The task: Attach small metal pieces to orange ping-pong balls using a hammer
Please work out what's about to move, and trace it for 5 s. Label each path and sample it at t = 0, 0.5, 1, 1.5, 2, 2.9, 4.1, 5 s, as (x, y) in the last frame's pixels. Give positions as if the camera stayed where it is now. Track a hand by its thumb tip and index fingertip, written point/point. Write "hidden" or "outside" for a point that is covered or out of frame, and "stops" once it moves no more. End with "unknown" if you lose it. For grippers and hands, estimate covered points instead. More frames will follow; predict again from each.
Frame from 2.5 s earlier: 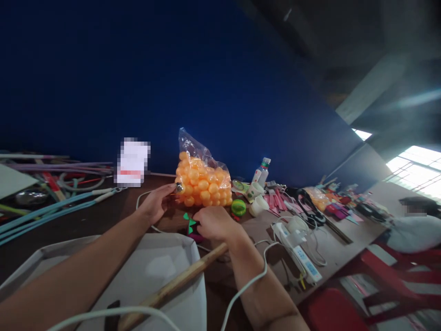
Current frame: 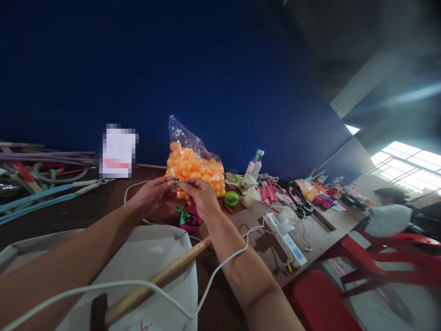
orange ping-pong ball with metal fitting: (174, 184) (176, 185) (176, 185) (177, 185) (177, 185) (177, 186) (178, 184) (166, 178)
left hand: (177, 183)/(182, 183) (177, 183)/(184, 184) (176, 183)/(183, 184) (177, 183)/(184, 184) (177, 183)/(184, 184) (177, 184)/(183, 185) (177, 183)/(181, 185) (160, 176)/(163, 174)
right hand: (181, 183)/(183, 184) (181, 185)/(181, 184) (182, 185)/(182, 185) (182, 185)/(183, 185) (182, 185)/(183, 186) (181, 186)/(183, 186) (181, 184)/(186, 184) (160, 286)/(159, 280)

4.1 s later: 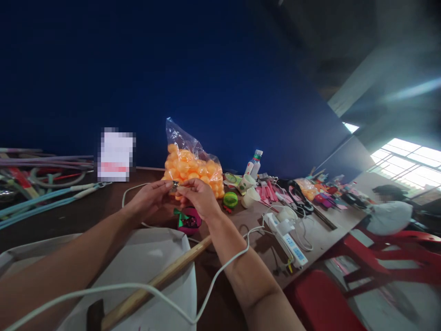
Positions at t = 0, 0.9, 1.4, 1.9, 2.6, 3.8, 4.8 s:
wooden-handled hammer: (150, 289) (153, 283) (158, 276) (159, 272) hidden (182, 188) (180, 191)
orange ping-pong ball with metal fitting: (175, 187) (164, 181) (165, 180) (166, 181) (166, 180) (159, 178) (159, 183)
left hand: (174, 185)/(178, 188) (158, 178)/(160, 177) (159, 179)/(162, 179) (160, 180)/(163, 179) (159, 179)/(162, 178) (154, 176)/(156, 175) (154, 176)/(156, 175)
right hand: (178, 186)/(184, 186) (158, 290)/(157, 284) (157, 291)/(154, 284) (158, 289)/(157, 281) unknown

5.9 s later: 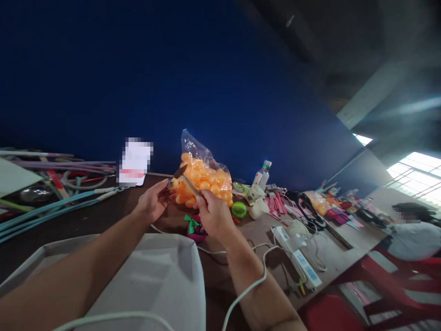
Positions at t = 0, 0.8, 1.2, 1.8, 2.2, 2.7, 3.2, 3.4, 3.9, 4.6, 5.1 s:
wooden-handled hammer: (197, 195) (196, 196) (195, 197) (194, 198) (194, 198) (190, 215) (177, 281) (175, 287) stops
right hand: (198, 199)/(194, 200) (196, 200)/(192, 202) (196, 201)/(192, 202) (196, 201)/(193, 202) (195, 201)/(192, 202) (188, 221)/(181, 213) (178, 291)/(174, 283) (181, 246)/(184, 246) (200, 220)/(198, 224) (199, 226)/(196, 227) (200, 222)/(196, 221)

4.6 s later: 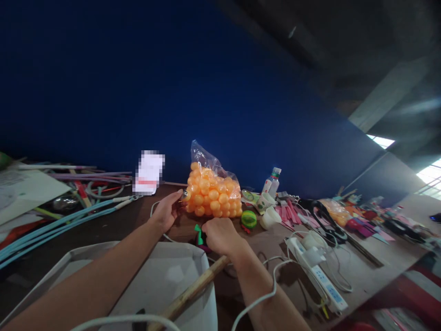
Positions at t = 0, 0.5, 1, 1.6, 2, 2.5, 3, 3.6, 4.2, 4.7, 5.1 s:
orange ping-pong ball with metal fitting: (187, 195) (187, 194) (187, 194) (195, 201) (194, 201) (196, 202) stops
left hand: (181, 193)/(183, 193) (181, 193)/(182, 192) (181, 193)/(183, 192) (192, 201)/(197, 197) (191, 200)/(196, 196) (193, 202)/(199, 197) unknown
right hand: (209, 235)/(206, 237) (210, 231)/(206, 230) (207, 207)/(202, 204) (202, 203)/(201, 201) (203, 200)/(203, 197) (203, 201)/(202, 199) (203, 203)/(203, 203) stops

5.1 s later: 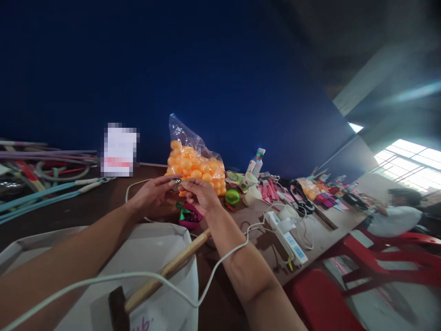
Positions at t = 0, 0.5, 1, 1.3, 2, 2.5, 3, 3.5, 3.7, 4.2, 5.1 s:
wooden-handled hammer: (163, 274) (163, 274) (163, 274) (163, 274) (163, 274) (167, 265) (185, 196) (189, 186) (192, 183) (190, 183) (184, 185)
orange ping-pong ball with metal fitting: (177, 184) (177, 184) (178, 184) (178, 185) (170, 175) (164, 173) stops
left hand: (176, 183)/(182, 177) (178, 183)/(182, 178) (177, 185)/(182, 179) (179, 186)/(183, 179) (165, 175)/(170, 170) (159, 172)/(165, 168) unknown
right hand: (182, 184)/(183, 184) (182, 183)/(184, 184) (180, 183)/(185, 185) (179, 184)/(184, 186) (166, 253)/(165, 242) (167, 278)/(165, 268) (177, 195)/(178, 201) (187, 186)/(189, 189) (190, 183)/(189, 187) (188, 184)/(187, 187) (184, 187)/(184, 189)

